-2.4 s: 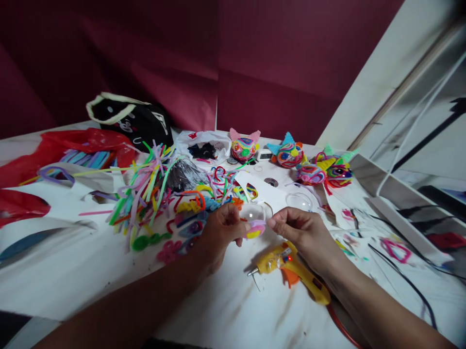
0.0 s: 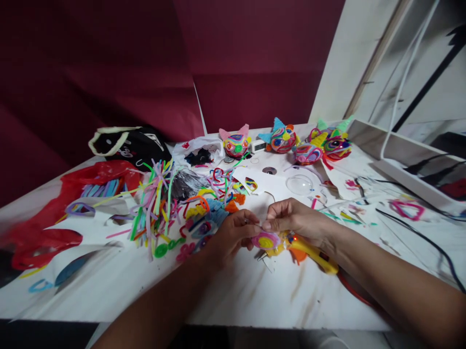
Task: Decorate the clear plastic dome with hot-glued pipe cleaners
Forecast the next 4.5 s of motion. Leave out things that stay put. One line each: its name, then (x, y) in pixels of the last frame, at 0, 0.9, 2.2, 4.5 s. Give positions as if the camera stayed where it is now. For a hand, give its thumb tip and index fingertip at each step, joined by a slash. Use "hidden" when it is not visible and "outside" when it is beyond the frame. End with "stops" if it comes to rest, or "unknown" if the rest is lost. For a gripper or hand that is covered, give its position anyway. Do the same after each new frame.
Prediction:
clear plastic dome with pink, purple and yellow pipe cleaner coil: (267, 237) (260, 228) (250, 212) (247, 211)
left hand: (263, 229)/(257, 223) (257, 226)/(250, 223) (249, 213)/(240, 213) (245, 211)/(237, 211)
right hand: (262, 233)/(271, 228) (264, 220)/(262, 217) (307, 253)/(314, 254) unknown

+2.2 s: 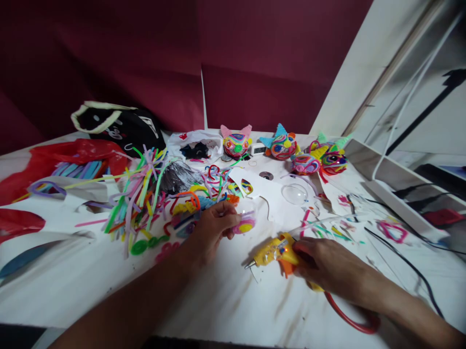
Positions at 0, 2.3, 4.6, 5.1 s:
yellow hot glue gun: (282, 249) hidden (321, 242) (317, 245)
left hand: (244, 218)/(234, 217) (240, 216)/(231, 215) (245, 222)/(240, 206) (245, 223)/(240, 207)

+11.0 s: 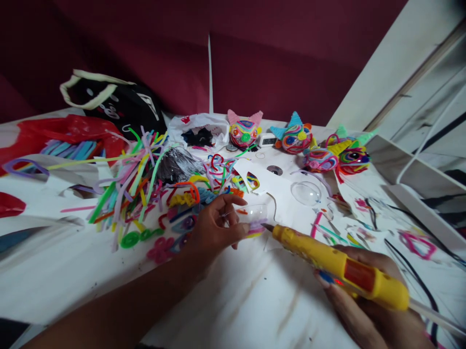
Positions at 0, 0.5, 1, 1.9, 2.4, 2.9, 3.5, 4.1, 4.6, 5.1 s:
yellow hot glue gun: (333, 265) (331, 262) (327, 266) (328, 269) (330, 263) (319, 268) (305, 275) (327, 260) (289, 278) (289, 278)
clear plastic dome with pink, purple and yellow pipe cleaner coil: (253, 219) (253, 219) (254, 221) (254, 221) (253, 219) (251, 218) (245, 217) (246, 222) (247, 223) (249, 230)
left hand: (253, 226)/(245, 207) (252, 224)/(244, 206) (251, 226)/(245, 208) (254, 228)/(247, 208) (253, 225)/(244, 205) (250, 218)/(241, 201) (240, 213)/(235, 195) (241, 217)/(238, 198) (244, 221)/(242, 204) (247, 226)/(245, 208)

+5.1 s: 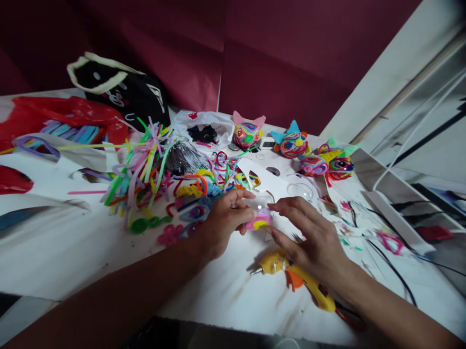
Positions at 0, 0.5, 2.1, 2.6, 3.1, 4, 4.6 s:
clear plastic dome with pink, purple and yellow pipe cleaner coil: (258, 216) (257, 216) (254, 215) (262, 220) (286, 226) (341, 196) (327, 183)
right hand: (273, 230)/(269, 212) (273, 230)/(267, 216) (261, 206)/(261, 198) (270, 219)/(272, 212) (291, 221)/(289, 214) (349, 179)/(348, 183) (335, 167)/(321, 164)

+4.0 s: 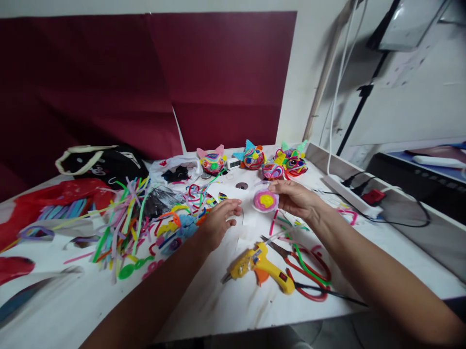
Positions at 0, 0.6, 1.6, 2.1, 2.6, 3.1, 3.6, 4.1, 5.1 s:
clear plastic dome with pink, purple and yellow pipe cleaner coil: (266, 200) (254, 193) (248, 216) (242, 228) (238, 231) (237, 230) (232, 220) (237, 224) (229, 216)
left hand: (238, 205)/(240, 203) (261, 208)/(255, 178) (244, 206)/(243, 208) (243, 221)/(239, 221) (239, 224)/(234, 223) (240, 225)/(233, 224) (230, 213)/(223, 217) (233, 218)/(227, 220) (229, 212)/(220, 213)
right hand: (265, 186)/(269, 188) (261, 178)/(254, 178) (253, 194)/(248, 198) (243, 223)/(249, 220) (244, 227)/(242, 219) (242, 227)/(242, 219) (241, 229)/(238, 208) (244, 229)/(238, 210) (262, 197)/(262, 181)

